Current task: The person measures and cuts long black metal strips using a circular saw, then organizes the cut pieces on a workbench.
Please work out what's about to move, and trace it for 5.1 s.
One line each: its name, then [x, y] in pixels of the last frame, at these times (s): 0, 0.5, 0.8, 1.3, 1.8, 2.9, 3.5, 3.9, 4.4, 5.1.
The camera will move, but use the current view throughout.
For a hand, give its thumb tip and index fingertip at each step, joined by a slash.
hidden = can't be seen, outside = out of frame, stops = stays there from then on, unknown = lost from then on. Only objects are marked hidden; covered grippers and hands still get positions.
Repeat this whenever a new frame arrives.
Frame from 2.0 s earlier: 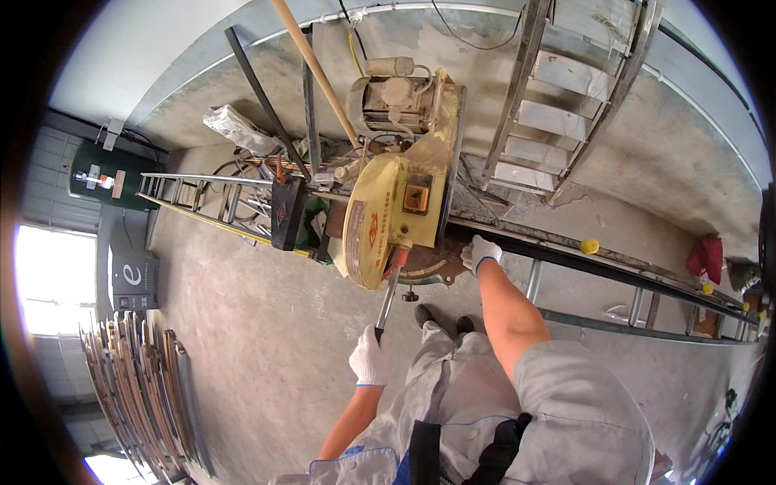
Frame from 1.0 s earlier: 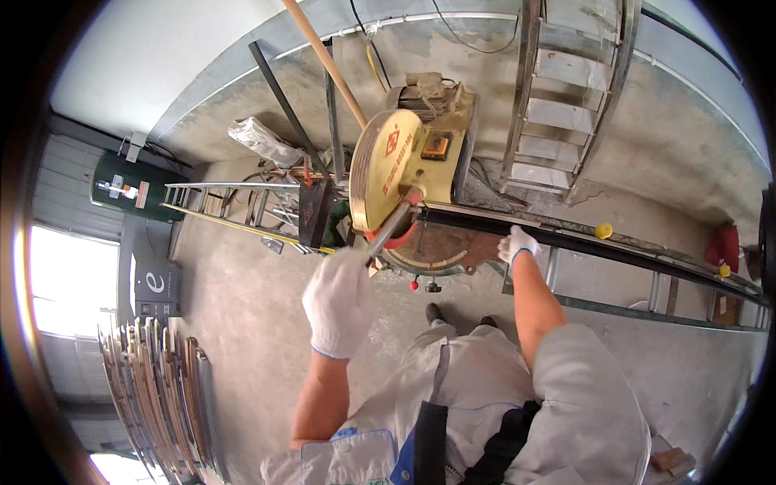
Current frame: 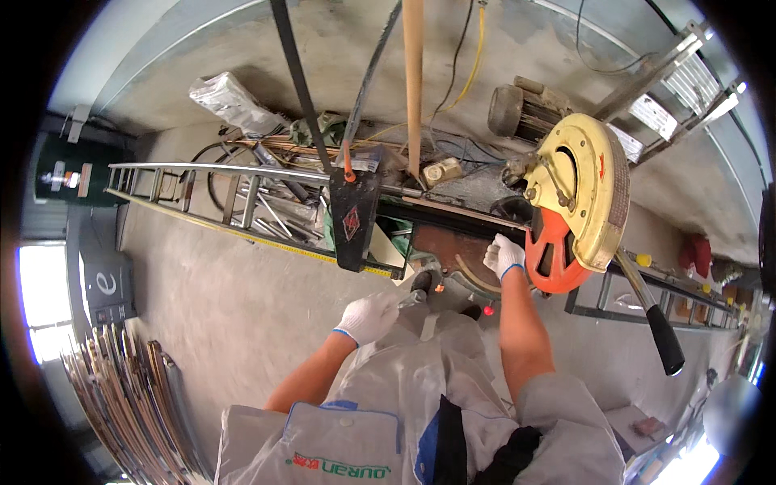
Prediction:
yellow circular saw head with handle: [580, 188] [580, 188] [580, 188] [595, 193] [541, 248] [512, 235] [592, 199] [586, 188] [578, 177] [576, 179]
long black metal strip: [485, 228] [483, 228] [498, 224] [641, 262] [641, 264] [661, 269] [653, 275] [653, 275] [640, 258] [486, 213]
short black metal piece: hidden hidden hidden hidden hidden hidden [449, 267] [353, 221] [366, 205] [366, 205]
left hand: [397, 314]/[393, 304] [452, 244]/[451, 253] [451, 223]/[451, 231] [445, 222]/[450, 224] [445, 238]/[444, 241] [452, 231]/[452, 221] [438, 260]/[433, 271] [349, 230]/[340, 228] [527, 243]/[529, 249] [395, 213]/[410, 224]
right hand: [502, 233]/[500, 244] [559, 251]/[557, 231] [572, 263]/[573, 248] [644, 363]/[638, 328] [521, 374]/[528, 370] [501, 346]/[505, 345] [660, 332]/[669, 315] [670, 315]/[681, 295] [669, 320]/[679, 300] [674, 323]/[684, 300]

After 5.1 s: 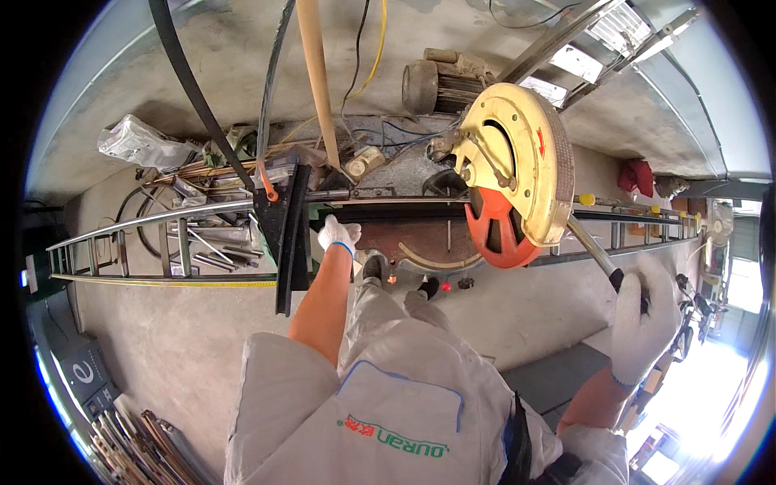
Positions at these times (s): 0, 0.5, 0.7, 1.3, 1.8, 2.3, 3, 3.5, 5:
yellow circular saw head with handle: [515, 164] [518, 165] [515, 165] [473, 218] [456, 214] [445, 207] [514, 158] [509, 154] hidden
long black metal strip: [424, 211] [443, 209] [584, 210] [609, 219] [598, 224] [598, 225] [574, 174] stops
short black metal piece: [291, 240] [291, 240] [291, 240] [291, 240] [291, 240] [291, 240] [291, 240] [282, 230] [603, 415]
short black metal piece: hidden hidden hidden hidden hidden hidden [314, 211] [293, 223] [591, 411]
left hand: [327, 215]/[345, 222] [403, 208]/[410, 221] [402, 212]/[408, 214] [397, 228]/[391, 227] [385, 225]/[380, 222] [373, 220]/[371, 216] [308, 238]/[299, 228] [294, 248]/[272, 233] [537, 312]/[532, 306]
right hand: [637, 279]/[644, 258] [633, 278]/[643, 258] [624, 284]/[635, 265] [490, 330]/[495, 335] [476, 320]/[481, 327] [476, 317]/[481, 322] [624, 266]/[637, 250] [618, 258]/[632, 245] [592, 396]/[590, 394]

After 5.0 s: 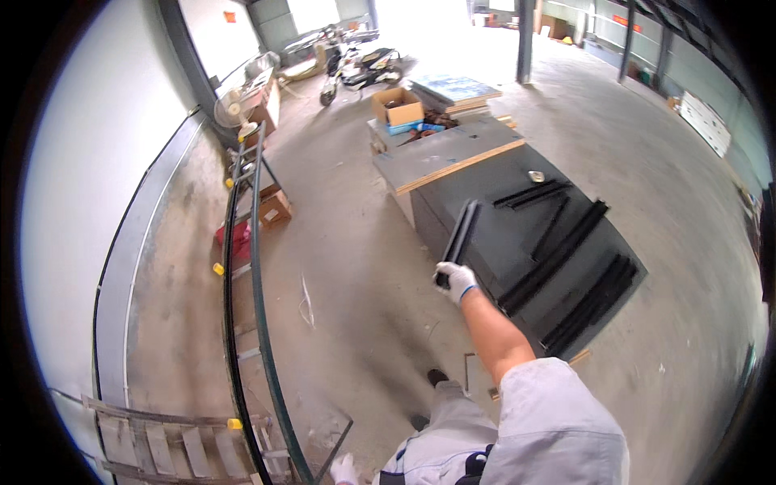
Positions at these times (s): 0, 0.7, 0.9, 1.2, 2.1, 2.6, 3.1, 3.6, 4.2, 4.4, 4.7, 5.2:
left hand: [351, 444]/[351, 443] outside outside outside outside outside outside outside outside outside outside outside
right hand: [438, 266]/[438, 269] [449, 264]/[449, 263] [398, 380]/[400, 385] [347, 482]/[349, 478] outside outside outside outside outside outside outside outside

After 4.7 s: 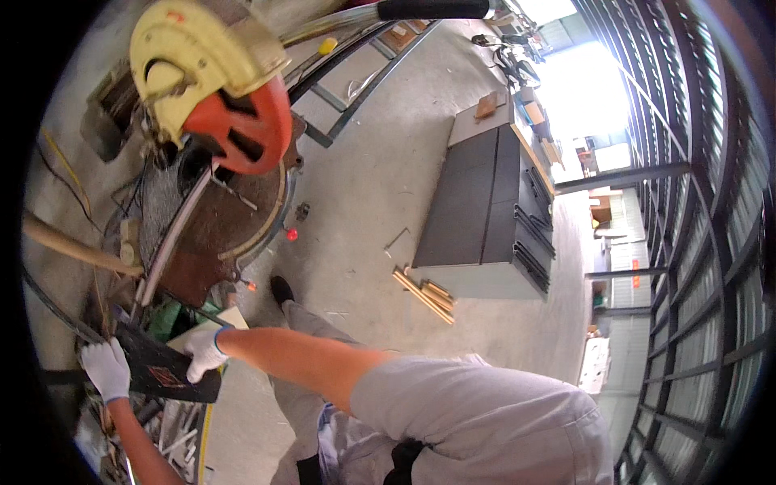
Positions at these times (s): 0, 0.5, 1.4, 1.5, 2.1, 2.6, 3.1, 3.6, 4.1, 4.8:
black stop plate with orange lever: [164, 371] [162, 372] [163, 361] [163, 361] [164, 354] stops
left hand: [108, 341]/[108, 357] [102, 343]/[107, 366] [113, 318]/[120, 342] [113, 317]/[120, 342] [114, 311]/[120, 335] [115, 309]/[118, 333] [116, 310]/[117, 335] [124, 323]/[118, 339] [96, 336]/[89, 330] [90, 307]/[92, 317]
right hand: [196, 384]/[190, 364] [191, 385]/[189, 367] [201, 357]/[201, 344] [201, 355]/[200, 341] stops

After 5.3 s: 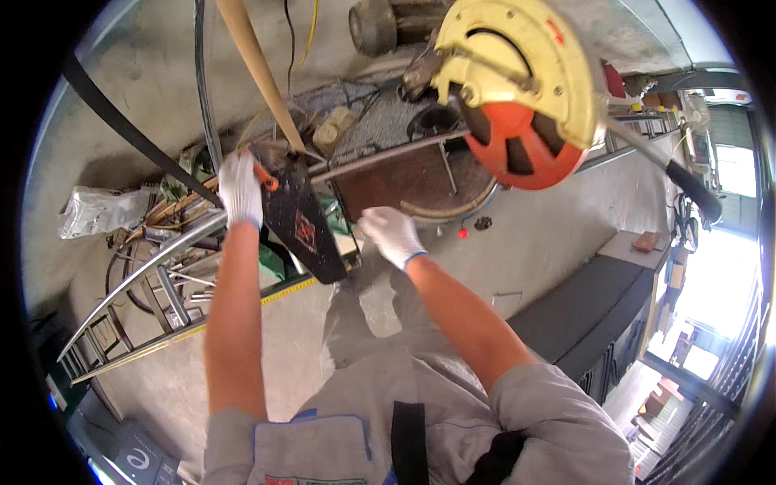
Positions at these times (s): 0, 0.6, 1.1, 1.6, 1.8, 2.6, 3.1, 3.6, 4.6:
yellow circular saw head with handle: [521, 75] [521, 75] [521, 75] [521, 75] [582, 71] [454, 144] [448, 148] [558, 102] [503, 80]
long black metal strip: hidden [587, 130] [602, 113] [620, 109] [641, 127] [644, 134] [670, 163] [684, 160] [591, 128]
short black metal piece: hidden hidden hidden hidden hidden hidden hidden [378, 169] [316, 221]
left hand: [246, 157]/[248, 160] [388, 255]/[388, 255] [391, 170]/[395, 182] [380, 173]/[384, 174] [377, 172]/[383, 170] [363, 168]/[369, 166] [363, 168]/[373, 164] [372, 179]/[379, 185] [317, 237]/[308, 252]
right hand: [372, 225]/[371, 224] [490, 158]/[480, 149] [459, 153]/[474, 138] [642, 136]/[631, 128] [683, 219]/[678, 187] [514, 265]/[519, 265] [496, 259]/[498, 261] [641, 245]/[641, 229] [493, 141]/[487, 134]

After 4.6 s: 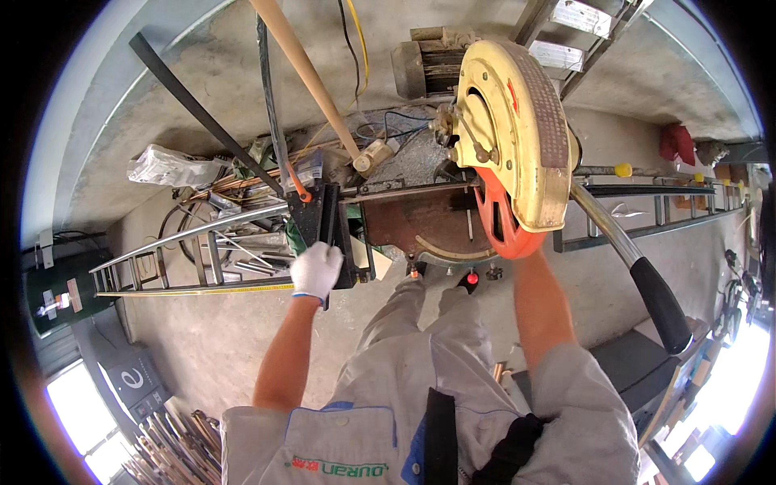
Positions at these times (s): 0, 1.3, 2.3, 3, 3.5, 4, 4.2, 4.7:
yellow circular saw head with handle: [515, 136] [515, 136] [487, 193] [484, 198] [521, 130] [529, 133] [502, 137] [579, 215]
long black metal strip: [624, 190] [616, 188] [604, 186] [604, 190] [621, 146] stops
short black metal piece: [329, 236] [327, 233] [327, 233] [327, 233] [327, 233] [320, 233] [384, 272] [541, 358]
short black metal piece: hidden hidden hidden hidden [417, 234] [334, 231] [390, 267] [530, 348]
left hand: [335, 248]/[327, 258] [400, 202]/[405, 204] [417, 216]/[402, 212] [421, 219]/[408, 211] [404, 229]/[400, 240] [334, 230]/[314, 218] [330, 234]/[321, 222] [508, 365]/[509, 349]
right hand: [525, 190]/[522, 182] [677, 281]/[675, 261] [513, 321]/[521, 323] [505, 312]/[511, 313] [650, 274]/[656, 259] [671, 258]/[674, 241] [611, 251]/[645, 206] [515, 404]/[524, 385]

